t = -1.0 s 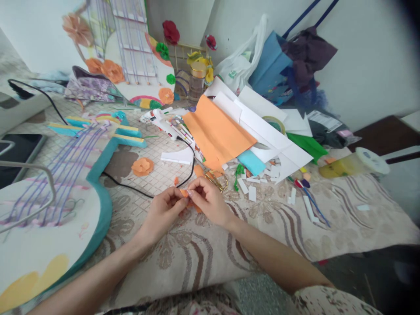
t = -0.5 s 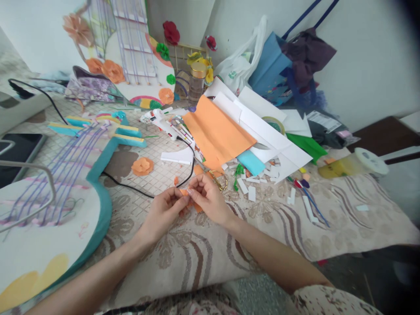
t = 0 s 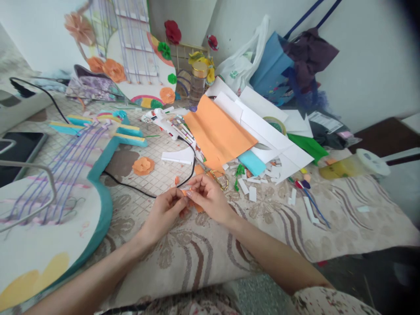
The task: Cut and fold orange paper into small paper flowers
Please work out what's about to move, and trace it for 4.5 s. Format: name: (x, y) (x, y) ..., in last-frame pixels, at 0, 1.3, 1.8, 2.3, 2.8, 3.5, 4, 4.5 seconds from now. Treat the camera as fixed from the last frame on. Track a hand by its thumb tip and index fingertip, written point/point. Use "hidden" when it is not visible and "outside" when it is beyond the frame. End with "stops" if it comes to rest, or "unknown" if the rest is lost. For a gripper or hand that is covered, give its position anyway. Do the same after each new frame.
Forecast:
right hand: (188, 192)/(189, 186) (191, 192)/(191, 193) (191, 194)/(191, 195) (193, 193)/(193, 195) (192, 194)/(190, 189) (194, 195)/(193, 192) (193, 198)/(188, 201) (190, 196)/(191, 198)

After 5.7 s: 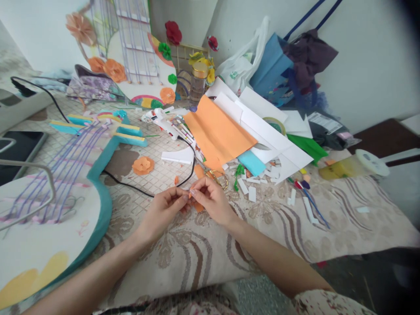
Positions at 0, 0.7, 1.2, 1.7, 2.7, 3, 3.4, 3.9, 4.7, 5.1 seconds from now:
small folded orange paper piece: (190, 194) (189, 194) (187, 195) (190, 193) (177, 181) (172, 177) (182, 187) (183, 188) (179, 181) (184, 186)
gold-handled scissors: (213, 177) (213, 177) (213, 177) (213, 177) (213, 177) (206, 173) (208, 171) (208, 171) (211, 162) (198, 172)
left hand: (192, 195)/(192, 200) (195, 198)/(191, 202) (193, 199)/(189, 205) (192, 196)/(188, 202) (179, 185)/(177, 193) (173, 179)/(172, 188) (185, 189)/(182, 198) (186, 189)/(183, 197) (180, 184)/(178, 192) (185, 188)/(183, 196)
right hand: (192, 191)/(196, 194) (190, 192)/(195, 194) (187, 195)/(194, 198) (190, 191)/(194, 197) (199, 179)/(206, 179) (210, 179)/(216, 176) (180, 189)/(182, 190) (184, 186)/(187, 192) (210, 173)/(212, 171) (186, 186)/(189, 191)

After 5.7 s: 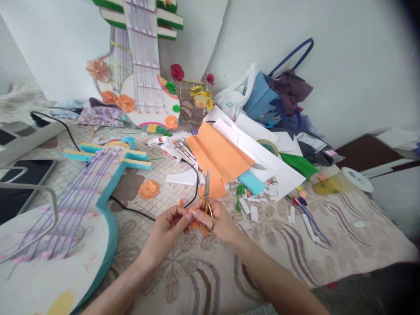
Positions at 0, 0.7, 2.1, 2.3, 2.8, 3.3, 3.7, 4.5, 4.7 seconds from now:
small folded orange paper piece: (192, 211) (177, 199) (193, 214) (191, 212) (191, 215) (176, 198) (178, 200) stops
gold-handled scissors: (206, 199) (195, 222) (207, 200) (207, 201) (203, 203) (196, 222) stops
left hand: (194, 215)/(192, 220) (177, 204)/(179, 209) (193, 214)/(194, 219) (191, 213)/(191, 218) (194, 217)/(192, 221) (176, 202)/(179, 206) (179, 205)/(180, 210) stops
right hand: (193, 212)/(197, 216) (188, 234)/(199, 236) (194, 209)/(196, 216) (192, 213)/(195, 215) (192, 213)/(196, 216) (190, 233)/(199, 232) (189, 234)/(199, 233) (191, 230)/(191, 234) (192, 229)/(191, 233)

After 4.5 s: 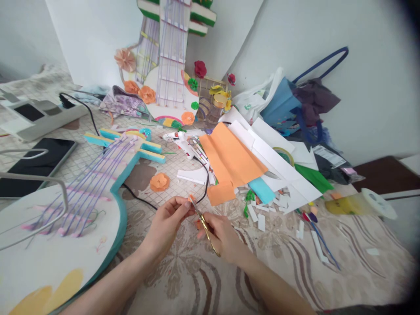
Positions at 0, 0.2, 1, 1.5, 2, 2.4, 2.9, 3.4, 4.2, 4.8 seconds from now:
small folded orange paper piece: (191, 199) (191, 200) (196, 206) (198, 213) (198, 214) (198, 215) (198, 214) (198, 218) (198, 218) (197, 209)
gold-handled scissors: (203, 222) (204, 222) (215, 226) (218, 230) (220, 228) (220, 228) (223, 226) (224, 228) (225, 224) (225, 227)
left hand: (191, 202)/(191, 208) (191, 203)/(192, 208) (198, 209)/(197, 214) (200, 214)/(199, 217) (200, 214)/(197, 218) (200, 216)/(195, 218) (199, 214)/(197, 219) (202, 218)/(197, 223) (202, 219)/(196, 223) (199, 212)/(199, 212)
right hand: (199, 229)/(198, 233) (200, 228)/(198, 232) (212, 235)/(219, 241) (216, 245)/(229, 249) (218, 240)/(231, 242) (219, 237)/(234, 241) (219, 238)/(230, 241) (226, 245)/(241, 238) (229, 232)/(240, 234) (221, 242)/(228, 244)

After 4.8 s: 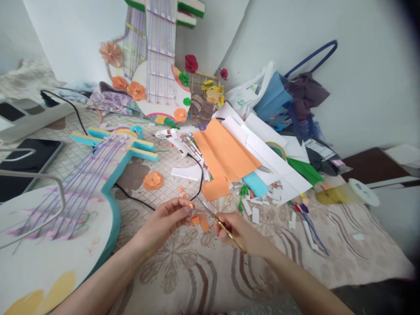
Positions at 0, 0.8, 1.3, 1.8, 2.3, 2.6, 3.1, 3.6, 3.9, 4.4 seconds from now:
small folded orange paper piece: (191, 206) (189, 209) (189, 210) (186, 204) (190, 207) (194, 208) (194, 209) (185, 196) (181, 192) (180, 191)
gold-handled scissors: (219, 222) (215, 229) (216, 228) (216, 225) (206, 199) (209, 198) (206, 201) (207, 207) (203, 218) (199, 218)
left hand: (193, 208)/(193, 209) (190, 206)/(187, 209) (191, 205)/(188, 209) (188, 202)/(185, 209) (190, 207)/(190, 207) (190, 212)/(197, 211) (193, 212)/(194, 212) (186, 200)/(184, 203) (181, 195)/(180, 198) (178, 193)/(178, 199)
right hand: (216, 237)/(222, 238) (212, 246)/(223, 247) (213, 238)/(224, 242) (210, 236)/(226, 234) (194, 210)/(193, 211) (195, 207)/(195, 209) (196, 211)/(196, 212) (205, 214)/(202, 222) (195, 228)/(209, 235) (196, 226)/(205, 232)

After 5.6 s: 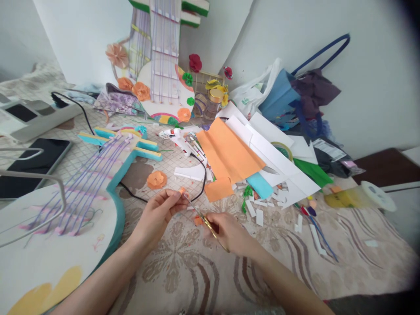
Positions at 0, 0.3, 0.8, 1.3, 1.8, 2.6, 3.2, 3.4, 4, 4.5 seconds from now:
small folded orange paper piece: (182, 191) (187, 198) (190, 203) (191, 204) (191, 204) (185, 193) stops
gold-handled scissors: (205, 220) (217, 224) (220, 225) (221, 224) (220, 221) (212, 219) (209, 217) (209, 217) stops
left hand: (182, 193)/(182, 198) (188, 199)/(185, 205) (191, 203)/(187, 208) (192, 204)/(189, 208) (192, 204)/(190, 207) (186, 197)/(184, 201) stops
right hand: (201, 231)/(211, 236) (211, 233)/(230, 237) (214, 239)/(233, 237) (217, 231)/(229, 239) (217, 228)/(231, 231) (207, 228)/(222, 230) (205, 226)/(217, 226) (205, 226)/(216, 224) (202, 224)/(213, 227) (199, 225)/(212, 223)

